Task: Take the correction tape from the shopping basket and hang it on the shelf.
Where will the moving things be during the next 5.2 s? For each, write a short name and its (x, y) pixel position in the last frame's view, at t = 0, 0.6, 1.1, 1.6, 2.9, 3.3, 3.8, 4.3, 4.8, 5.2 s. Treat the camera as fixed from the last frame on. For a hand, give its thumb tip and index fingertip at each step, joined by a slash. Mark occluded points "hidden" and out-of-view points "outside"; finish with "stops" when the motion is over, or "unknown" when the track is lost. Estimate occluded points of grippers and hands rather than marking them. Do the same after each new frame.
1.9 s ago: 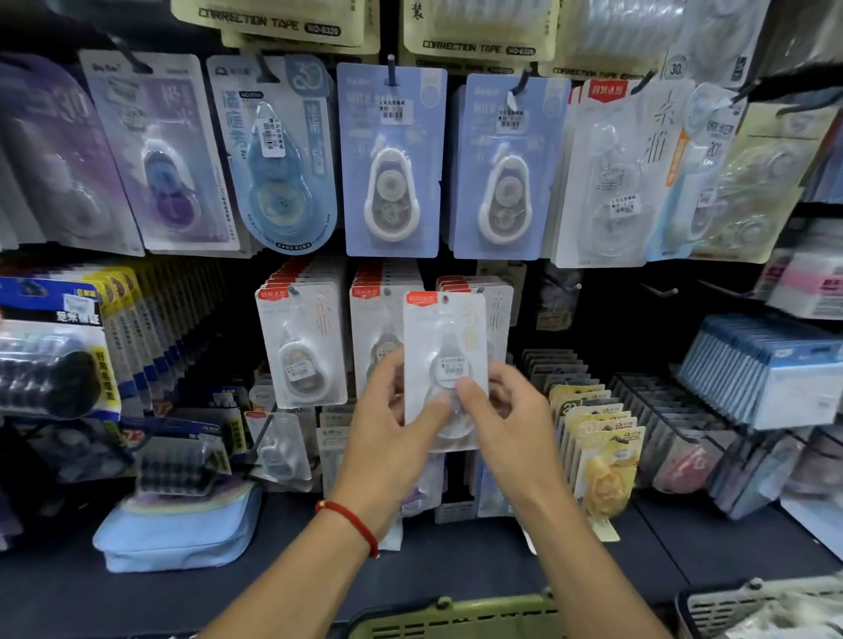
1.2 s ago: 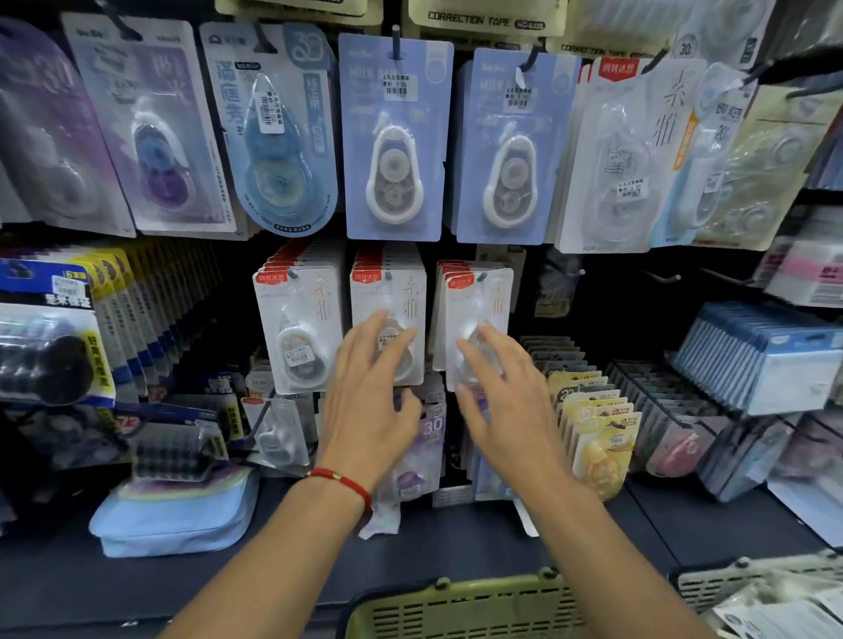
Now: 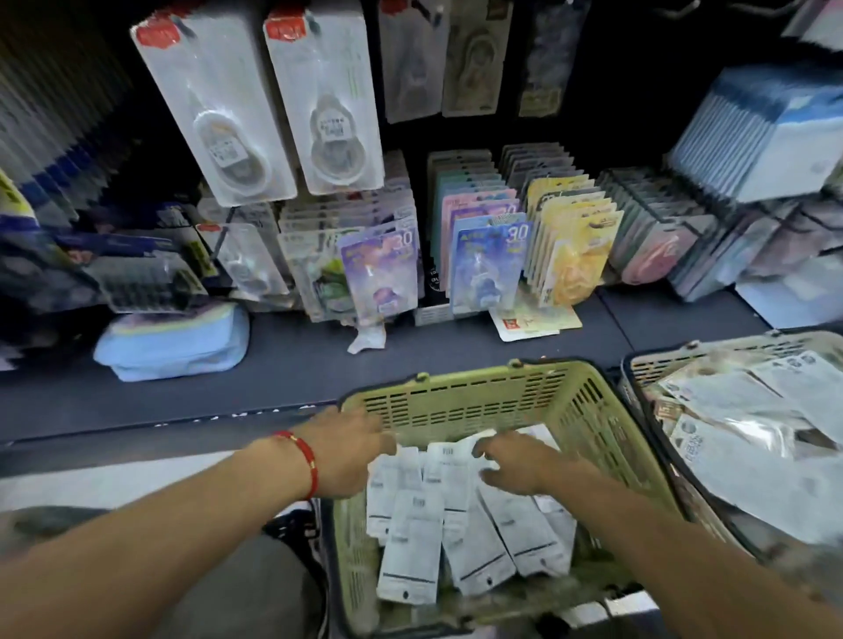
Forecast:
white correction tape pack: (450, 481) (424, 484) (381, 442) (390, 441) (380, 401) (444, 339) (388, 133) (246, 16) outside (235, 30)
white correction tape pack: hidden hidden (444, 479) (451, 462) (399, 430) (466, 353) (425, 147) (327, 86) (280, 76) (314, 96)
white correction tape pack: hidden hidden hidden hidden (490, 479) (489, 372) (460, 148) (461, 85) (442, 92) (429, 76)
left hand: (363, 461)/(396, 441) (363, 464)/(376, 437) (380, 459)/(365, 428) (386, 456)/(385, 428) (408, 422)/(387, 391) (491, 364)/(461, 325) (473, 138)/(414, 118) (336, 61)/(262, 16) (290, 54)/(202, 3) (322, 67)/(246, 28)
right hand: (481, 468)/(475, 449) (449, 476)/(444, 481) (445, 498)/(448, 466) (477, 459)/(456, 448) (496, 434)/(486, 426) (460, 304)/(479, 269) (471, 155)/(503, 119) (473, 85)/(502, 58) (456, 89)/(486, 61) (441, 83)/(462, 52)

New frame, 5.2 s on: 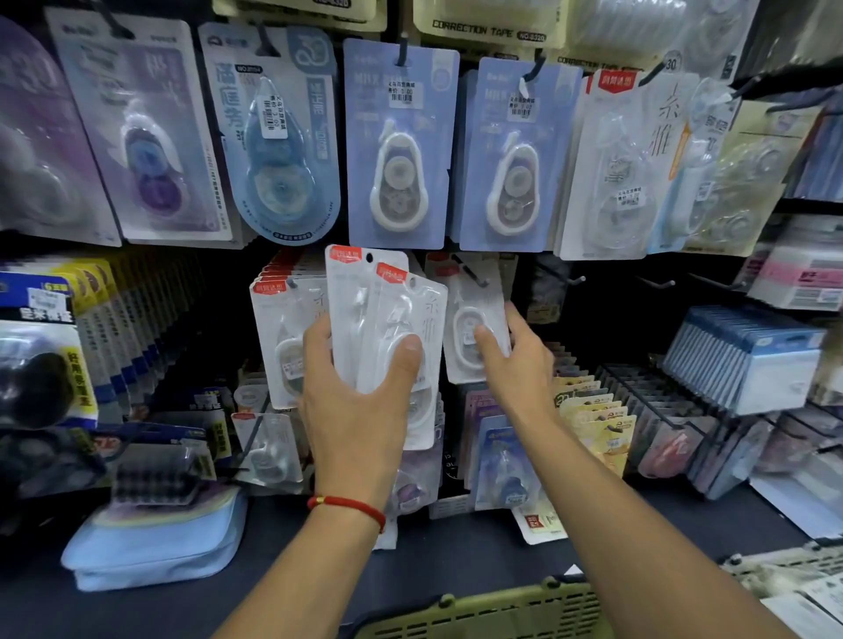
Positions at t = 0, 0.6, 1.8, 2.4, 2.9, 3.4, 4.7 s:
white correction tape pack: (349, 310) (423, 327) (378, 343) (485, 357) (485, 348) (448, 297) hidden
white correction tape pack: (403, 356) (483, 361) (455, 303) (465, 266) (465, 266) hidden hidden
white correction tape pack: (472, 318) (482, 261) hidden hidden hidden hidden hidden
left hand: (411, 335)/(353, 304) (467, 337)/(428, 332) (380, 343)/(360, 324) (477, 386)/(449, 337) (424, 390)/(430, 341) (392, 433)/(408, 358) outside
right hand: (481, 322)/(495, 298) (486, 367)/(484, 358) (464, 321)/(480, 310) (493, 373)/(493, 347) (505, 370)/(507, 341) (461, 324)/(470, 302) outside

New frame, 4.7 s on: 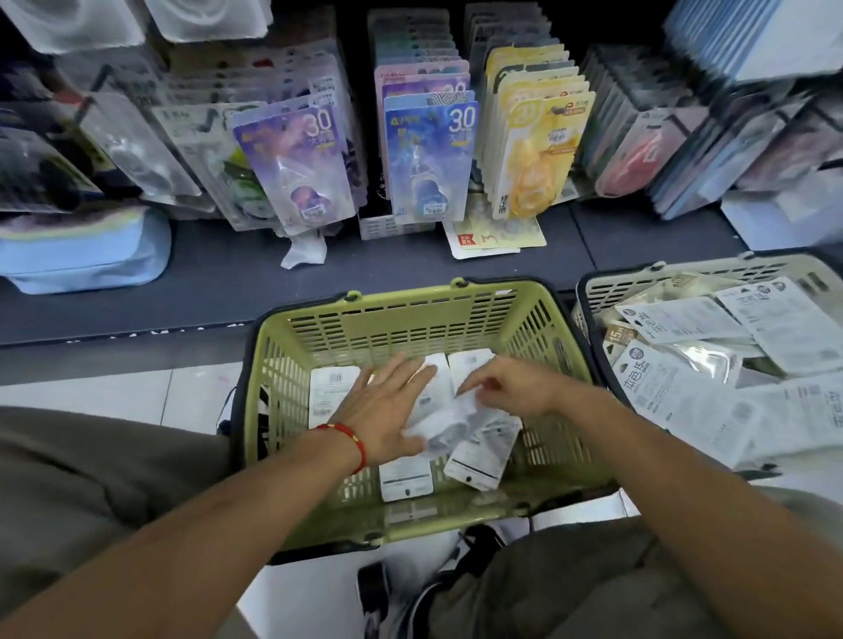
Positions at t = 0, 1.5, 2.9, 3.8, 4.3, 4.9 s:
white correction tape pack: (448, 422) (354, 393) outside outside outside outside
white correction tape pack: hidden (384, 401) outside outside outside outside
white correction tape pack: (472, 369) (476, 388) outside outside outside outside
left hand: (429, 439)/(434, 366) (385, 401)/(372, 388) (273, 16)/outside outside outside outside
right hand: (479, 391)/(458, 389) (505, 431)/(468, 382) (343, 2)/(352, 15) outside outside outside

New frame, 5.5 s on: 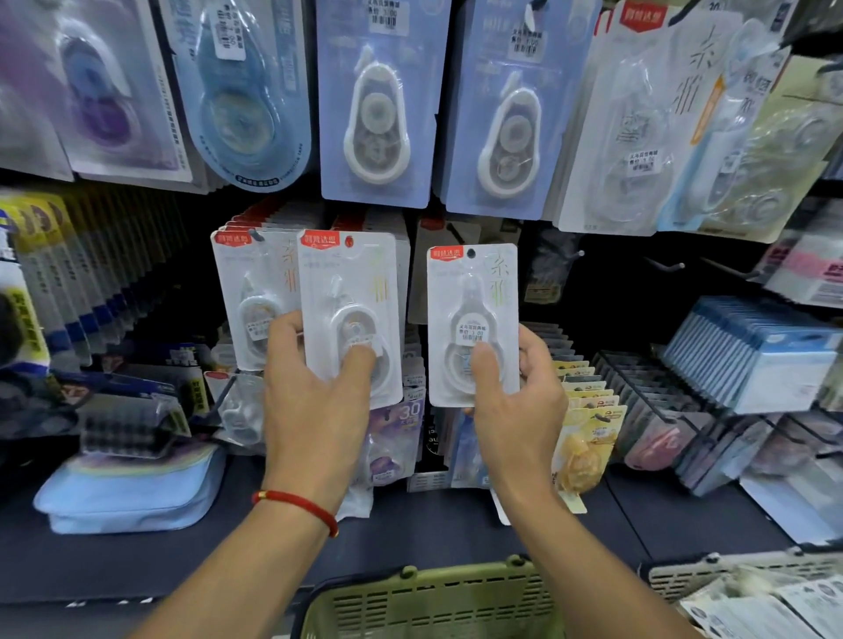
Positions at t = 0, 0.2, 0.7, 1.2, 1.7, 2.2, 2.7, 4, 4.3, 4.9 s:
white correction tape pack: (350, 319) (339, 319) (322, 320) (347, 320) (451, 324) (459, 296) (447, 277) hidden hidden hidden
white correction tape pack: (473, 325) (479, 329) (476, 325) (444, 271) (450, 229) (450, 229) hidden hidden hidden hidden
left hand: (364, 342)/(337, 315) (360, 344)/(333, 315) (349, 344)/(322, 317) (367, 351)/(342, 326) (442, 366)/(420, 313) (382, 378)/(395, 317) (369, 422)/(393, 350) outside outside outside
right hand: (487, 344)/(501, 322) (494, 346)/(507, 327) (492, 338)/(502, 320) (446, 289)/(465, 282) (461, 346)/(467, 327) (468, 309)/(473, 289) (451, 346)/(440, 296) outside outside outside

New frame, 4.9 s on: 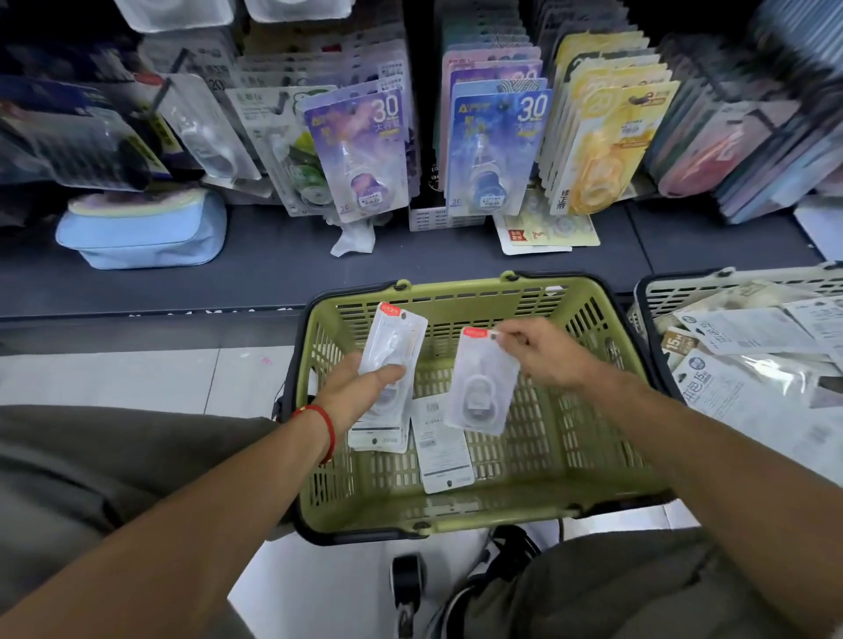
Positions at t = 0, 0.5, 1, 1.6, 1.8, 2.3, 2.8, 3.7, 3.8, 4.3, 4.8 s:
white correction tape pack: (390, 362) (353, 356) (358, 350) (368, 143) outside outside outside outside outside outside outside
white correction tape pack: (482, 381) (380, 381) (386, 375) (403, 175) outside outside outside outside outside outside hidden
white correction tape pack: (441, 444) (439, 440) (474, 380) (476, 167) outside outside outside outside hidden hidden hidden
left hand: (403, 364)/(393, 353) (390, 387)/(368, 368) (394, 377)/(375, 355) (440, 157)/(438, 163) outside/(423, 4) outside outside outside outside outside (314, 51)/outside
right hand: (501, 335)/(497, 352) (452, 477)/(422, 418) (476, 387)/(476, 387) (518, 56)/(503, 72) outside outside outside outside outside outside (394, 9)/outside

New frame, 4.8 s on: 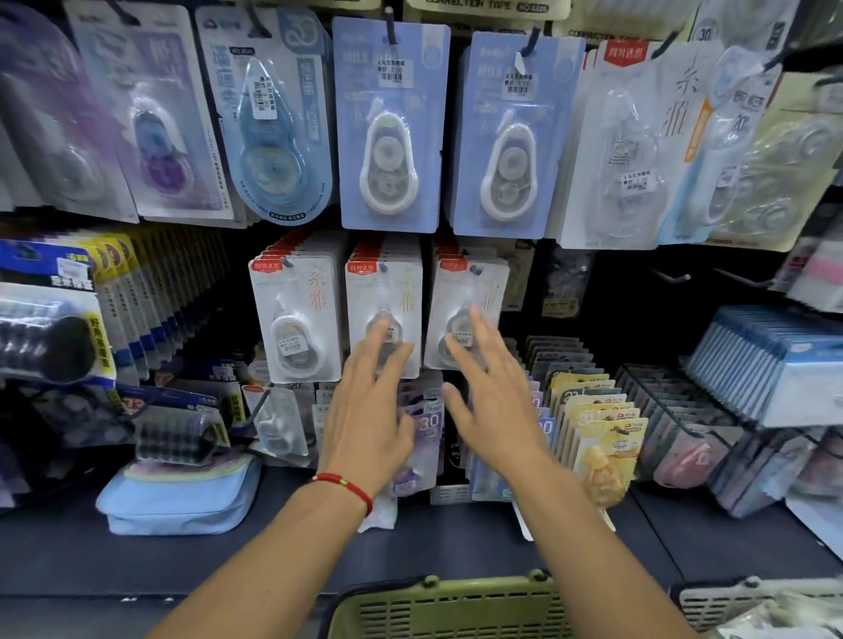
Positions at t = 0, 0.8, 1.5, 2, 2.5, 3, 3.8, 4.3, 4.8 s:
white correction tape pack: hidden outside outside (493, 614) (445, 424) (480, 332) (465, 316) (474, 262) (474, 262)
white correction tape pack: hidden outside outside (493, 635) (435, 454) (358, 363) (369, 357) (454, 363) (480, 338)
white correction tape pack: outside outside outside outside (431, 499) (321, 348) (330, 339) (388, 339) (363, 341)
left hand: (396, 410)/(409, 343) outside outside outside/(458, 590) (458, 432)/(440, 402) (355, 340)/(340, 330) (375, 336)/(353, 333) (436, 349)/(398, 337) (361, 335)/(350, 323)
right hand: (449, 383)/(449, 334) outside outside (499, 566)/(462, 632) (458, 446)/(460, 422) (499, 351)/(509, 328) (453, 403)/(450, 353) (486, 346)/(475, 350) (515, 316)/(502, 318)

